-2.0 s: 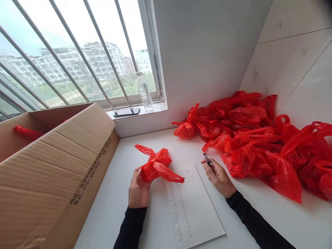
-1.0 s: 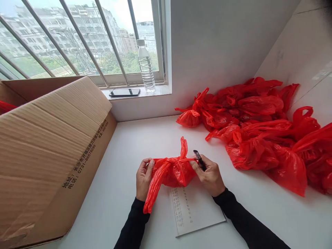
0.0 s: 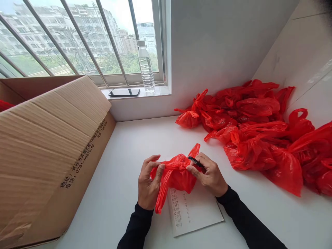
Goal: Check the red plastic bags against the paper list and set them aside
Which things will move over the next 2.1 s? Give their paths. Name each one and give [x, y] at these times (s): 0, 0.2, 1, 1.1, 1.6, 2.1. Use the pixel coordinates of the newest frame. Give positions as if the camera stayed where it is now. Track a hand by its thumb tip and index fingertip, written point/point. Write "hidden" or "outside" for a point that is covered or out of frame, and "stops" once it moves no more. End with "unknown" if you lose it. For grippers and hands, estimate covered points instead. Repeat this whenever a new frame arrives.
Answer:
red plastic bag: [176, 174] [173, 168] [173, 171] [177, 174] [175, 175] [187, 193]
black pen: [197, 163] [213, 157] [216, 164] [216, 166] [218, 154] [204, 168]
left hand: [162, 166]/[163, 169] [149, 162]/[151, 163] [153, 167]/[150, 160] [160, 169]/[156, 162] [140, 162]/[142, 161] [173, 179]/[173, 170]
right hand: [189, 167]/[192, 170] [199, 158]/[202, 163] [202, 160]/[204, 158] [198, 162]/[199, 157] [206, 153]/[199, 158] [190, 166]/[193, 173]

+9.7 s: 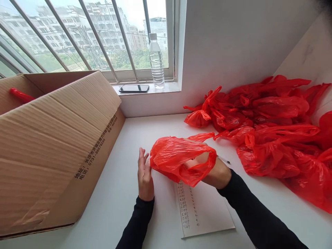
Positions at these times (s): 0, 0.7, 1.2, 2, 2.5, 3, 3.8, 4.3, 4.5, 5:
red plastic bag: [176, 159] [212, 210] hidden hidden hidden hidden hidden hidden hidden [189, 209]
left hand: [149, 160]/[145, 149] [175, 229]/[186, 222] [115, 175]/[125, 170] [168, 159]/[176, 177] [242, 212]/[235, 235] [182, 169]/[195, 185] [165, 180]/[177, 162] [147, 194]/[153, 171] [134, 197]/[140, 176] [171, 186]/[174, 166]
right hand: [180, 156]/[179, 162] [202, 151]/[201, 143] [210, 147]/[202, 149] [242, 203]/[234, 199] [232, 223]/[206, 204] [220, 186]/[209, 189] [181, 179]/[178, 182] [197, 163]/[196, 167] [202, 156]/[204, 162] [166, 157]/[170, 164]

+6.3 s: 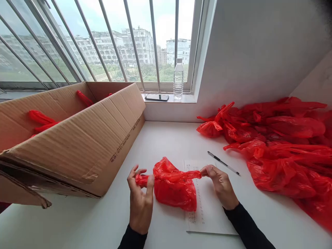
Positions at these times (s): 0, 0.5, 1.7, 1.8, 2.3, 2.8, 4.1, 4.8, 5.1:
red plastic bag: [174, 185] [163, 169] [148, 137] [153, 124] stops
red plastic bag: [211, 128] [211, 128] [211, 128] [211, 128] [211, 128] [211, 125] [178, 174] [180, 169] [182, 166]
white paper list: [209, 198] [209, 198] [209, 198] [209, 198] [209, 198] [210, 179] [225, 182] stops
left hand: [150, 175]/[138, 165] [153, 170]/[154, 157] [151, 150]/[149, 144] [153, 145]/[151, 138] [197, 141]/[203, 136] [208, 135]/[212, 128] [168, 158]/[160, 145] [166, 158]/[165, 155] [169, 162]/[166, 153]
right hand: [206, 168]/[200, 177] [197, 172]/[192, 181] [199, 166]/[196, 177] [199, 166]/[196, 176] [198, 163]/[195, 173] [187, 192]/[185, 173] [188, 169]/[185, 171] [197, 161]/[194, 165] [200, 163]/[199, 158]

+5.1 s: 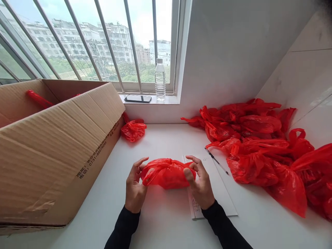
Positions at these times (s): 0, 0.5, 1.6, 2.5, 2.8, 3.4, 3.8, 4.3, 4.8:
red plastic bag: [168, 174] [167, 173] [165, 189] [166, 190] [177, 188] [177, 184] [175, 183] [173, 179] [177, 177]
left hand: [152, 172]/[149, 161] [146, 167]/[143, 157] unknown
right hand: [185, 168]/[184, 163] [189, 166]/[189, 162] [183, 182]/[173, 180] [175, 190]/[178, 193] [180, 189]/[186, 193] [187, 184]/[182, 177] [182, 182]/[176, 183] [181, 174]/[178, 166] [178, 166]/[177, 167]

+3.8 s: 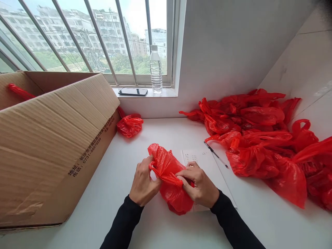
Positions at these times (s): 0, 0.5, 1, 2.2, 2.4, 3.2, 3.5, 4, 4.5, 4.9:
red plastic bag: [171, 180] [170, 176] [173, 175] [173, 177] [174, 176] [175, 173] [174, 175] [173, 174] [178, 173] [183, 157]
left hand: [160, 172]/[161, 164] [154, 164]/[152, 152] [159, 171]/[162, 175] [161, 170]/[163, 164] [162, 168]/[163, 163] [167, 172]/[172, 165] [171, 179]/[166, 179] [157, 168]/[161, 167] [165, 165]/[158, 166] [164, 138]/[164, 133]
right hand: [180, 178]/[173, 179] [178, 170]/[175, 162] [175, 161]/[174, 162] [171, 163]/[174, 164] [173, 155]/[174, 158] [173, 156]/[174, 151] [179, 158]/[180, 160] [181, 161]/[178, 158] [190, 144]/[186, 145] [218, 120]/[211, 126]

